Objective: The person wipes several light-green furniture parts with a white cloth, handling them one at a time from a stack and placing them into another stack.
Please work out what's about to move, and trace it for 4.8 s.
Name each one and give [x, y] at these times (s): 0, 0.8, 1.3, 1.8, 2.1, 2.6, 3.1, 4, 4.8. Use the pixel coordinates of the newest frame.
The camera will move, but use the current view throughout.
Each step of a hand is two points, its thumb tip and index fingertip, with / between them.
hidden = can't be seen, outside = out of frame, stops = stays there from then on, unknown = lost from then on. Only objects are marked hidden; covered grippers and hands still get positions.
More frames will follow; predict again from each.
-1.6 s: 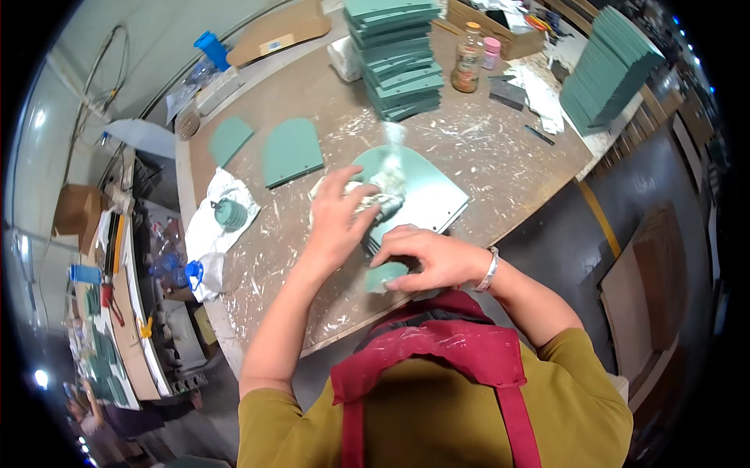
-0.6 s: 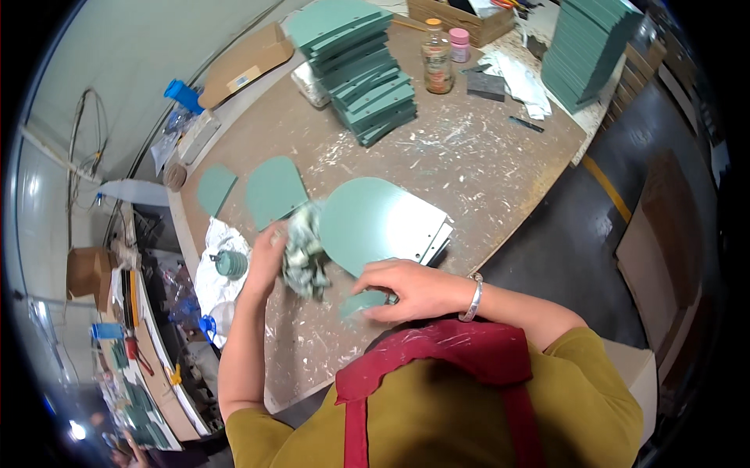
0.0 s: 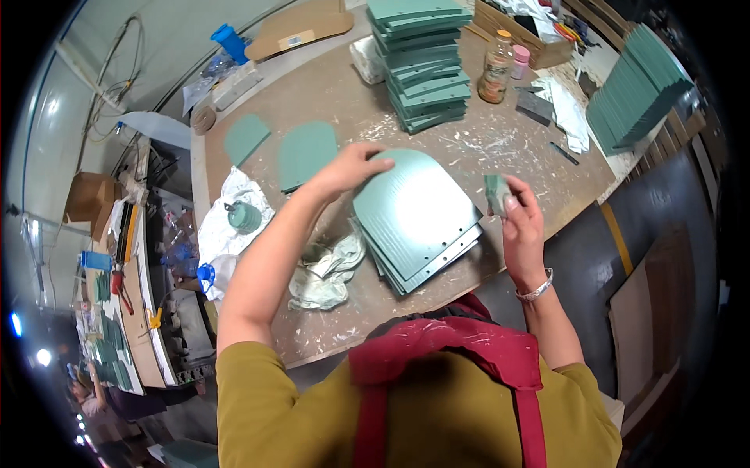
small green scraper: [496, 194] [448, 185] [495, 166] [471, 161] [383, 224] [371, 277] [357, 240] [364, 180] [389, 159]
light-green arched panel: [414, 211] [391, 234] [414, 212] [408, 210] [409, 223] stops
left hand: [393, 163]/[391, 159] [362, 153]/[386, 166] [377, 174]/[370, 151] [460, 259]/[460, 216] [445, 260]/[460, 217] [465, 257]/[461, 223] [464, 254]/[461, 221] [467, 228]/[450, 193] [468, 228]/[451, 195]
right hand: [508, 199]/[502, 177] [471, 186]/[446, 174] [514, 169]/[497, 167] [488, 160]/[471, 158] [398, 220]/[376, 212] [384, 265]/[369, 270] [376, 241]/[367, 241] [368, 182]/[358, 174] [389, 161]/[390, 152]

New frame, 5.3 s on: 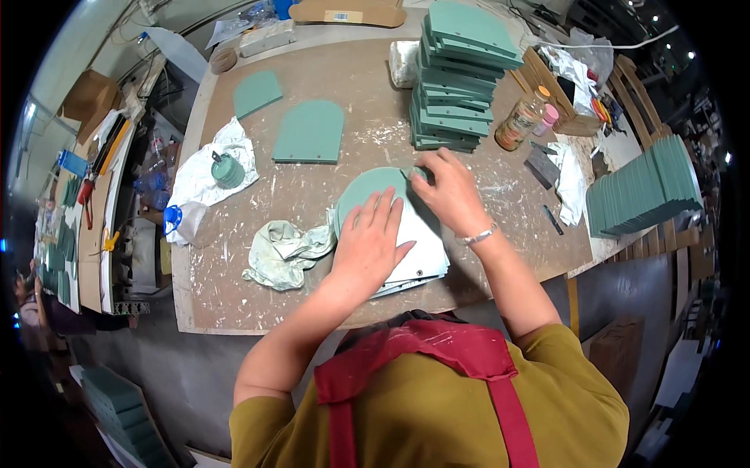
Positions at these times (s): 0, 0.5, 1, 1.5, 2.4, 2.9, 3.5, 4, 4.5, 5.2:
small green scraper: [416, 175] [454, 182] [437, 203] [445, 246] [409, 290] [349, 323] [446, 281] [352, 313] [358, 300] [422, 286]
left hand: [406, 243]/[396, 200] [397, 244]/[392, 200] [393, 242]/[391, 199] [397, 236]/[394, 196] [412, 232]/[429, 202] [409, 213]/[419, 174] [421, 220]/[430, 183] [423, 219]/[432, 183] unknown
right hand: [416, 176]/[423, 169] [456, 191]/[451, 174] [448, 215]/[441, 190] [458, 260]/[454, 234] [408, 299]/[424, 280] [352, 334]/[354, 311] [436, 292]/[453, 274] [354, 327]/[355, 304] [361, 312]/[362, 292] [424, 301]/[428, 276]

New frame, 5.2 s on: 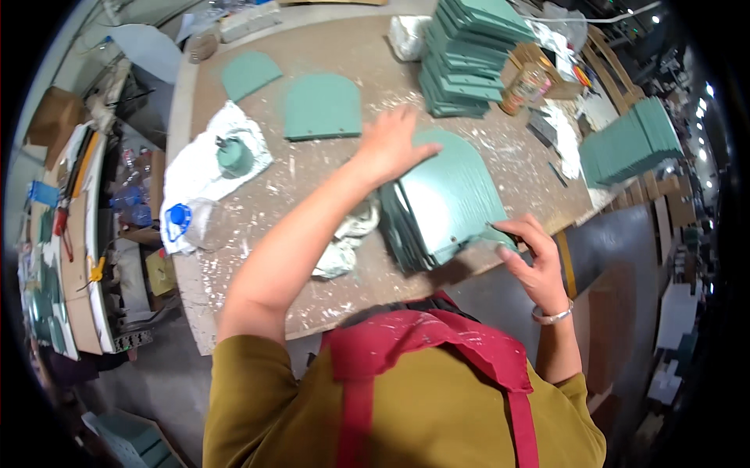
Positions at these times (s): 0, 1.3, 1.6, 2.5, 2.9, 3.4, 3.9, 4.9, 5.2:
small green scraper: [496, 239] [508, 217] [502, 200] [306, 139] [249, 128] [227, 147] [239, 142] [241, 136] [250, 138]
light-green arched panel: [445, 193] [331, 106] [325, 101] stops
paste-coated stirring stick: [221, 143] [221, 143] [221, 143] [222, 154] [219, 143] [216, 140] [206, 147] [211, 144] [220, 144]
left hand: [434, 148]/[412, 107] [338, 127]/[338, 86] [339, 135]/[337, 97] [224, 150]/[221, 153] [204, 124]/[205, 131] [203, 124]/[203, 130] [196, 130]/[196, 137] [203, 135]/[199, 137] [215, 136]/[211, 136]
right hand: [500, 253]/[498, 229] [509, 227]/[509, 208] [503, 214]/[501, 189] [315, 144]/[305, 133] [265, 130]/[242, 122] [243, 142]/[223, 141] [251, 139]/[240, 131] [250, 136]/[250, 135] [250, 124]/[249, 134]

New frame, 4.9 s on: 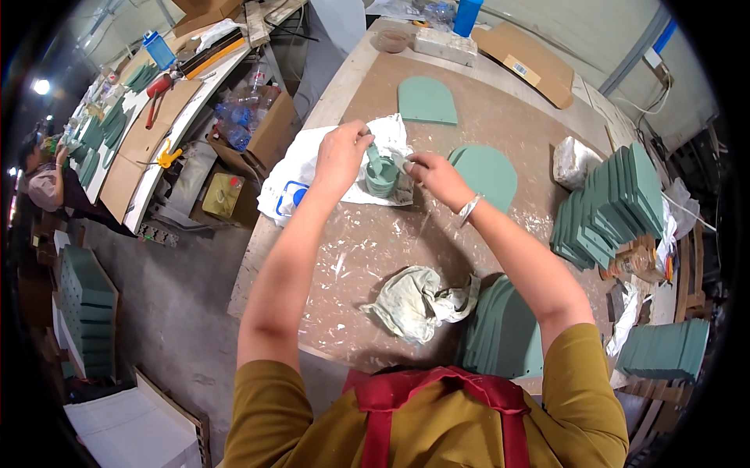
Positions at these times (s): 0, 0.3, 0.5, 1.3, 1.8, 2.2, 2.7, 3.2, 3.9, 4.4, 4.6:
small green scraper: [400, 161] [405, 169] [399, 166] [401, 173] [576, 249] [552, 295] [487, 371] [480, 343] [495, 293] [538, 261] [540, 268]
light-green arched panel: [517, 330] [517, 330] [517, 330] [517, 330] [517, 330] [507, 309] [503, 301] [498, 317] [505, 318] stops
left hand: [370, 138]/[363, 136] [382, 149]/[377, 146] [386, 153]/[381, 148] [386, 148]/[381, 145] [492, 311]/[509, 305] [540, 381]/[558, 348] [539, 367]/[553, 336] [544, 363]/[553, 322] [540, 367]/[556, 326] [534, 365]/[554, 326] [532, 364]/[553, 324]
right hand: [408, 168]/[407, 166] [414, 158]/[407, 164] [402, 165]/[400, 176] [409, 172]/[406, 183] [590, 258]/[574, 249] [560, 306]/[551, 280] [504, 361]/[484, 362] [492, 342]/[475, 342] [504, 296]/[489, 285] [544, 268]/[536, 254] [545, 271]/[539, 258]

